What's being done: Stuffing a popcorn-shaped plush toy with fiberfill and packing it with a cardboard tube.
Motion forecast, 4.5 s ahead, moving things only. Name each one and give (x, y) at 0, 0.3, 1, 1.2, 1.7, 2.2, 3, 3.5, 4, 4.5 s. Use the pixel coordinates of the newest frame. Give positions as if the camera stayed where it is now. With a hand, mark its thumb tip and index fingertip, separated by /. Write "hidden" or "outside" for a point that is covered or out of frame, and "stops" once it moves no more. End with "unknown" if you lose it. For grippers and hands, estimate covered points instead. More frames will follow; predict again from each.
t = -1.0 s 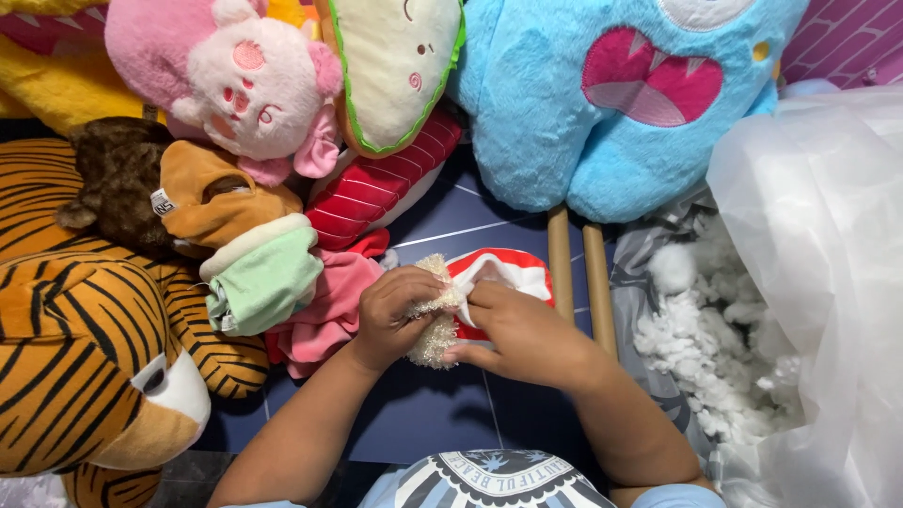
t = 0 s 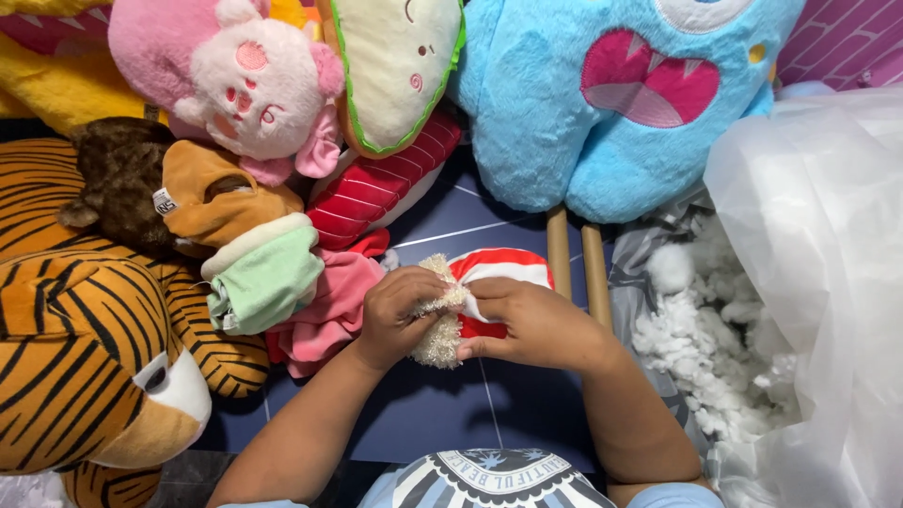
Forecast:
brown cardboard tube: (560, 275) (560, 275) (559, 289) (588, 294) (731, 312) (595, 287) (574, 307) stops
brown cardboard tube: (598, 292) (598, 292) (598, 292) (598, 292) (598, 292) (598, 292) (599, 321) (661, 300) (581, 289) (563, 273)
left hand: (456, 302)/(444, 298) (455, 300)/(444, 296) (450, 313)/(437, 271) (450, 312)/(436, 273) (449, 316)/(439, 273) (451, 316)/(439, 278) (453, 314)/(439, 276) (453, 317)/(437, 275) (453, 313)/(447, 280) (455, 302)/(449, 290)
right hand: (446, 354)/(460, 320) (440, 368)/(465, 323) (539, 272)/(563, 247) (552, 281)/(584, 241) (777, 290)/(833, 264) (585, 241)/(616, 176) (582, 273)/(604, 234) (658, 262)/(697, 204) (599, 269)/(622, 267) (563, 253)/(578, 263)

